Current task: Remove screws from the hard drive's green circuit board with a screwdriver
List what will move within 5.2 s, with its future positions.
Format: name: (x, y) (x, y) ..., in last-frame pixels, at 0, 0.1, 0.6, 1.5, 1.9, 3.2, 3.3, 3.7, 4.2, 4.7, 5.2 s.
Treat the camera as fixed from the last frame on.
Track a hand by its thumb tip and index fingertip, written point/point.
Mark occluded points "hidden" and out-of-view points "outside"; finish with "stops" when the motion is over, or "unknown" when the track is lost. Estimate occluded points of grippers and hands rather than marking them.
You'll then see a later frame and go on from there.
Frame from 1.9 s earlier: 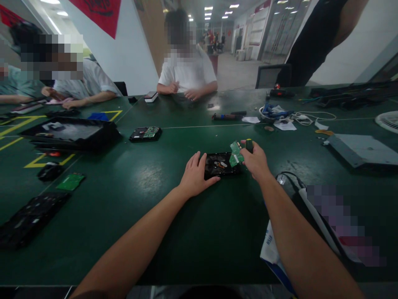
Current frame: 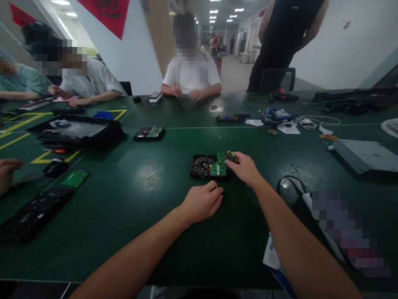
yellow and black screwdriver: (231, 157) (232, 157) (235, 157) (232, 162) (230, 163) (250, 161) (250, 162) (246, 158) (246, 160) (244, 160) (246, 157)
left hand: (221, 197)/(222, 191) (221, 196)/(224, 189) (220, 193)/(223, 178) (227, 194)/(226, 176) (226, 194)/(225, 176) (216, 181)/(221, 175) (210, 182)/(219, 176) stops
right hand: (226, 161)/(226, 159) (226, 161)/(226, 158) (228, 158)/(230, 158) (222, 165)/(227, 159) (222, 166)/(226, 157) (244, 167)/(245, 165) (243, 165)/(244, 164) (243, 158)/(243, 157) (241, 159)/(244, 158) (243, 159)/(243, 159) (246, 157)/(246, 157)

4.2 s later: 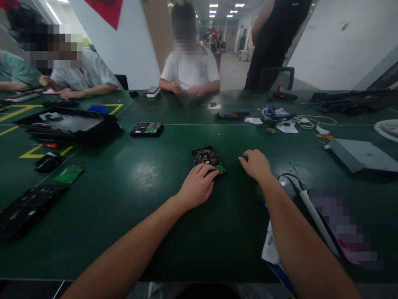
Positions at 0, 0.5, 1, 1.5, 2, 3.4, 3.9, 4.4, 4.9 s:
yellow and black screwdriver: (245, 158) (243, 157) (245, 154) (249, 156) (253, 153) (244, 158) (247, 155) (242, 155) (234, 161)
left hand: (212, 181)/(220, 171) (212, 181)/(220, 171) (212, 181)/(220, 171) (212, 181)/(220, 171) (212, 182)/(220, 171) (212, 182)/(221, 171) (212, 182)/(220, 171) (212, 181)/(219, 172) (209, 178)/(206, 167)
right hand: (240, 156)/(243, 155) (242, 156)/(242, 157) (245, 154)/(245, 154) (247, 156)/(247, 156) (249, 153)/(249, 153) (240, 158)/(239, 158) (245, 155)/(244, 155) (238, 155)/(236, 154) (229, 161)/(227, 161)

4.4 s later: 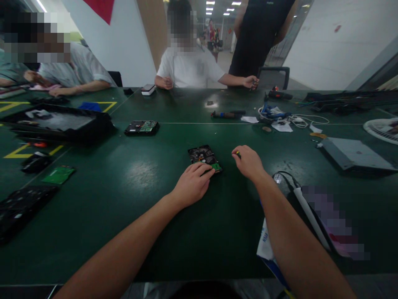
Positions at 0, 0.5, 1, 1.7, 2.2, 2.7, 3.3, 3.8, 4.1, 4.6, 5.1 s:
yellow and black screwdriver: (238, 154) (231, 160) (231, 160) (233, 136) (225, 136) (217, 153) (210, 159) (210, 158) (209, 159) (210, 158) (216, 139)
black hard drive: (205, 160) (204, 161) (205, 158) (204, 159) (201, 160) (210, 174) stops
green circuit board with white label: (215, 167) (209, 169) (204, 165) (206, 168) (195, 164) (199, 174) stops
left hand: (209, 180)/(216, 171) (206, 177)/(203, 166) (200, 171)/(197, 159) (217, 174)/(201, 163) (201, 175)/(195, 160) (194, 190)/(201, 168) (199, 190)/(202, 169) stops
right hand: (235, 154)/(233, 153) (226, 160)/(224, 160) (227, 161)/(224, 161) (228, 137)/(225, 137) (221, 137)/(217, 138) (214, 158)/(211, 160) (209, 164)/(207, 166) (208, 163)/(207, 164) (208, 164)/(207, 166) (208, 163)/(207, 164) (209, 142)/(208, 139)

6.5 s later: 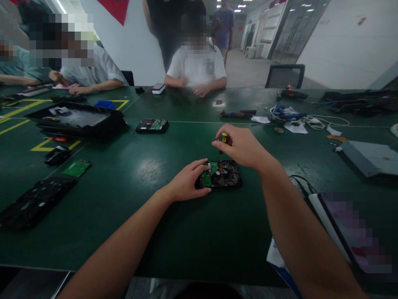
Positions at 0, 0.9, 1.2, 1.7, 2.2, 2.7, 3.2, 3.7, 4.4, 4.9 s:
yellow and black screwdriver: (225, 140) (229, 140) (227, 141) (227, 139) (229, 137) (224, 138) (226, 139) (219, 146) (220, 145) (222, 148)
left hand: (209, 191)/(212, 169) (210, 191)/(213, 168) (210, 191)/(212, 168) (209, 191)/(212, 168) (210, 191)/(211, 167) (176, 148)/(174, 144) (210, 179)/(212, 167) (209, 181)/(212, 167) (209, 180)/(212, 167) (207, 190)/(211, 166)
right hand: (215, 142)/(217, 139) (218, 139)/(223, 139) (217, 140)/(221, 139) (219, 134)/(226, 134) (225, 133)/(228, 134) (218, 136)/(218, 139) (220, 135)/(221, 138) (213, 131)/(211, 143) (215, 127)/(211, 143) (218, 134)/(218, 143)

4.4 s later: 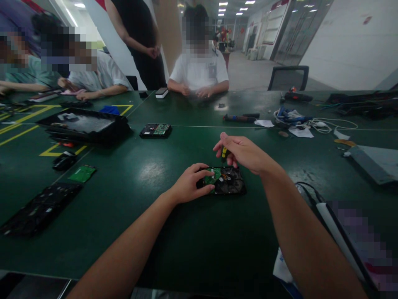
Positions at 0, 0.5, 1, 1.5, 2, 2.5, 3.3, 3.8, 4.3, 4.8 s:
left hand: (213, 187)/(216, 174) (210, 198)/(215, 173) (209, 200)/(214, 173) unknown
right hand: (219, 136)/(214, 151) (221, 142)/(221, 150) (218, 145)/(221, 154) (216, 141)/(212, 150) (220, 138)/(219, 145) (221, 142)/(226, 145) (218, 140)/(220, 145) (222, 141)/(228, 140) (225, 139)/(230, 140) (220, 137)/(219, 139)

